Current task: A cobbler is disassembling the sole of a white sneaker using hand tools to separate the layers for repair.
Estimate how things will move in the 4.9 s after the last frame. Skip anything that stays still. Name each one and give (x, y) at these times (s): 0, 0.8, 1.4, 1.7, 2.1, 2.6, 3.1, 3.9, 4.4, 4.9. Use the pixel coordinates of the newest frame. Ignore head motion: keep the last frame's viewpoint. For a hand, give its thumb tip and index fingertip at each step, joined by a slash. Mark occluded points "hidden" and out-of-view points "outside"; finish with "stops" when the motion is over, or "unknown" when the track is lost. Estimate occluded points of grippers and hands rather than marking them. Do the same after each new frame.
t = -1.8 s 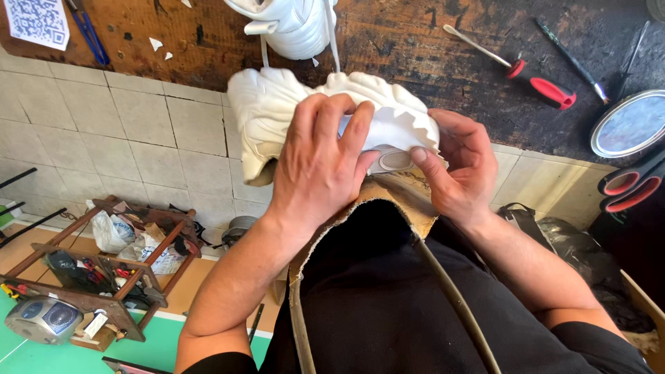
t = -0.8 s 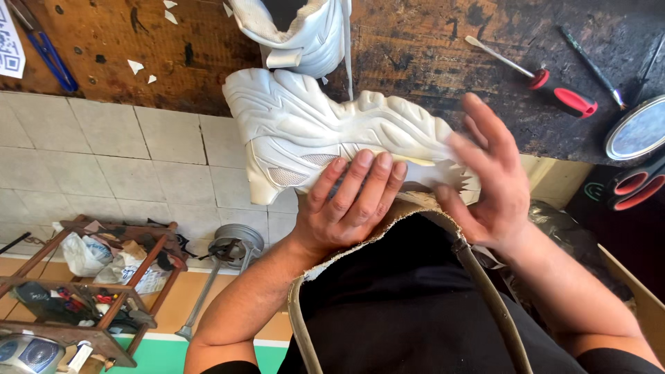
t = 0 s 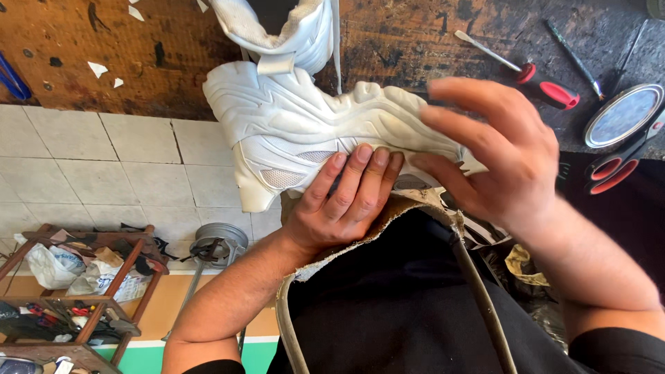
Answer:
white sneaker with loose serrated toe patch: (327, 133) (305, 132) (326, 139) (321, 140) (316, 136) (314, 136) (311, 136) (311, 136) (329, 143) (335, 142)
small white glue bottle: hidden hidden hidden hidden (446, 156) (400, 165) (386, 158) (374, 152) hidden hidden
left hand: (386, 174)/(398, 157) (372, 176)/(388, 148) (386, 180)/(397, 158) (383, 175)/(395, 156) (381, 178)/(396, 155) (382, 189)/(395, 154) (382, 188)/(395, 153) (381, 185)/(394, 152) (391, 172)/(402, 152) (393, 175)/(403, 150)
right hand: (414, 153)/(427, 113) (385, 136)/(381, 101) (455, 35)/outside unknown

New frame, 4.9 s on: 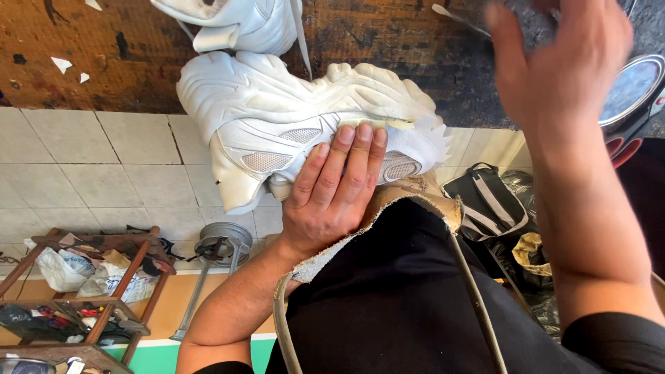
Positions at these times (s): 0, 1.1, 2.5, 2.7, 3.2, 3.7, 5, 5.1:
white sneaker with loose serrated toe patch: (310, 127) (303, 125) (289, 119) (287, 119) (286, 118) (283, 118) (283, 107) (285, 110)
red and black screwdriver: (486, 33) (471, 144) (452, 105) (442, 109) (436, 98) (438, 80) (421, 91) (424, 89)
left hand: (372, 160)/(382, 132) (373, 152)/(382, 124) (351, 146)/(361, 109) (349, 143)/(359, 107) (345, 148)/(357, 105) (338, 147)/(350, 103) stops
right hand: (491, 7)/(539, 7) (475, 148)/(453, 137) (470, 103)/(424, 103) (439, 123)/(425, 101) (446, 108)/(416, 93) (473, 78)/(404, 81) (423, 102)/(397, 84) (445, 103)/(408, 81)

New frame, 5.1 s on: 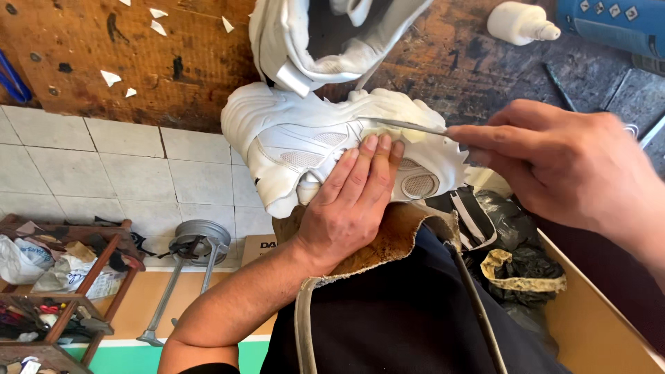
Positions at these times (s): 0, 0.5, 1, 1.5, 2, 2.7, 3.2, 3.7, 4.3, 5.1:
white sneaker with loose serrated toe patch: (338, 143) (340, 141) (335, 140) (335, 138) (347, 139) (413, 174) (405, 168) (415, 179) (363, 167) (342, 176)
red and black screwdriver: (462, 136) (466, 141) (458, 132) (459, 128) (519, 126) (482, 86) stops
left hand: (384, 184)/(399, 144) (387, 181)/(402, 142) (384, 181)/(399, 138) (382, 183)/(397, 140) (388, 182)/(406, 142) (417, 237)/(384, 191) (366, 185)/(314, 158) (356, 194)/(360, 176) (302, 184)/(332, 145) (367, 213)/(372, 154)
right hand: (483, 154)/(451, 129) (473, 151)/(451, 132) (490, 136)/(444, 122) (490, 128)/(444, 120) (531, 140)/(517, 117) (511, 117)/(511, 90) (458, 179)/(486, 140) (455, 184)/(473, 152) (442, 191)/(450, 169) (426, 175)/(421, 135)

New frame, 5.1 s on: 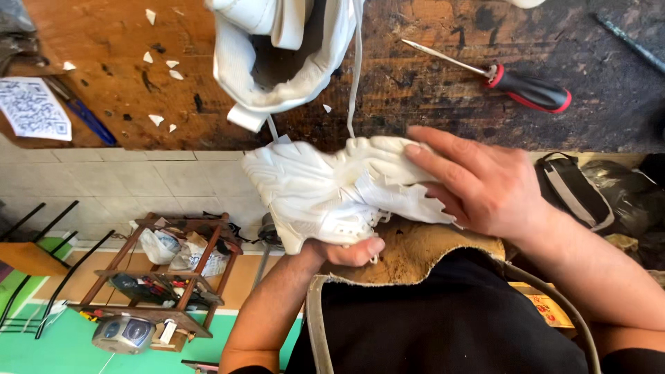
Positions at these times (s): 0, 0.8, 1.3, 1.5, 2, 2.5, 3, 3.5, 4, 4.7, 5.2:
white sneaker with loose serrated toe patch: (343, 192) (342, 187) (342, 184) (341, 183) (342, 188) (392, 276) (370, 325) outside outside outside outside
left hand: (379, 223)/(380, 164) (332, 183)/(339, 143) (359, 196)/(371, 145) (359, 212)/(374, 154) (356, 245)/(379, 177) (308, 275)/(363, 205) (293, 334)/(329, 278) outside outside outside outside
right hand: (423, 188)/(412, 147) (426, 157)/(413, 132) (424, 149)/(409, 127) (427, 149)/(410, 126) (415, 160)/(405, 132) (488, 331)/(462, 261) outside/(267, 349) outside/(220, 297) outside/(276, 343) outside/(293, 326) (322, 362)/(300, 318)

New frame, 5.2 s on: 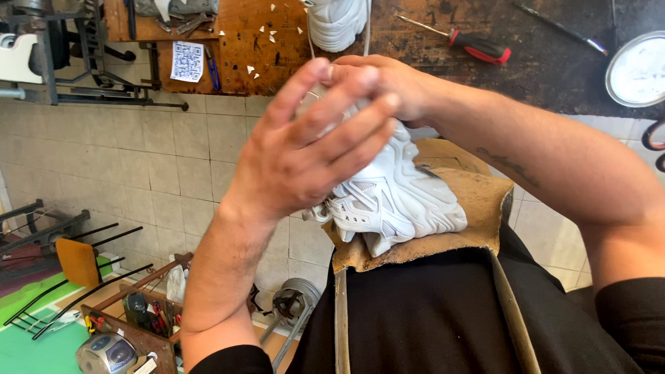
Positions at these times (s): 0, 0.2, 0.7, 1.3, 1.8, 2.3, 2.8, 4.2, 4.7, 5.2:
white sneaker with loose serrated toe patch: (390, 177) (390, 171) (388, 158) (339, 142) (287, 110) (281, 109) (287, 90) (290, 65) (298, 75) (304, 85)
left hand: (373, 130)/(396, 119) (377, 155)/(414, 146) (371, 149)/(375, 156) (310, 134)/(325, 134) (258, 110)/(274, 104) (276, 123)/(268, 109) (277, 102)/(280, 94) (285, 70)/(289, 73) (300, 86)/(307, 79) (306, 97)/(316, 88)
right hand: (323, 73)/(316, 90) (328, 63)/(341, 90) (331, 59)/(329, 89) (281, 62)/(292, 92) (242, 43)/(253, 69) (236, 40)/(246, 67) (259, 33)/(263, 53) (305, 59)/(323, 29) unknown

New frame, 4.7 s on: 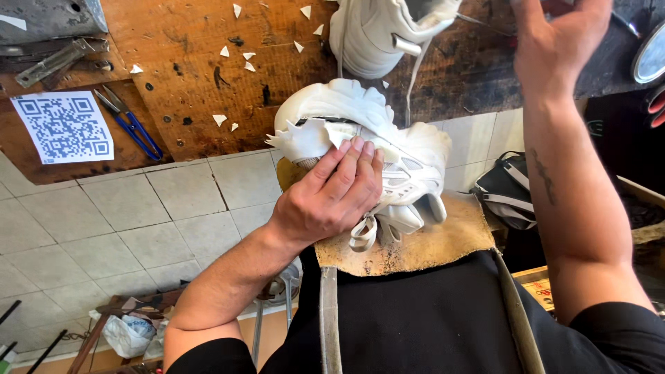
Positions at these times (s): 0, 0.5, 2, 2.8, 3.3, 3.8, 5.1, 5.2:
white sneaker with loose serrated toe patch: (362, 151) (372, 162) (368, 147) (372, 148) (384, 152) (389, 151) (384, 145) (382, 145)
red and black screwdriver: (509, 36) (509, 36) (509, 36) (509, 36) (509, 36) (530, 64) (469, 179) (469, 178)
small white glue bottle: hidden (586, 26) (419, 158) (432, 157) hidden hidden hidden hidden
left hand: (377, 171)/(380, 155) (388, 183)/(392, 161) (389, 168)/(392, 153) (387, 171)/(393, 154) (391, 172)/(395, 156) (393, 170)/(396, 154) (389, 158)/(392, 150) (388, 156)/(392, 151)

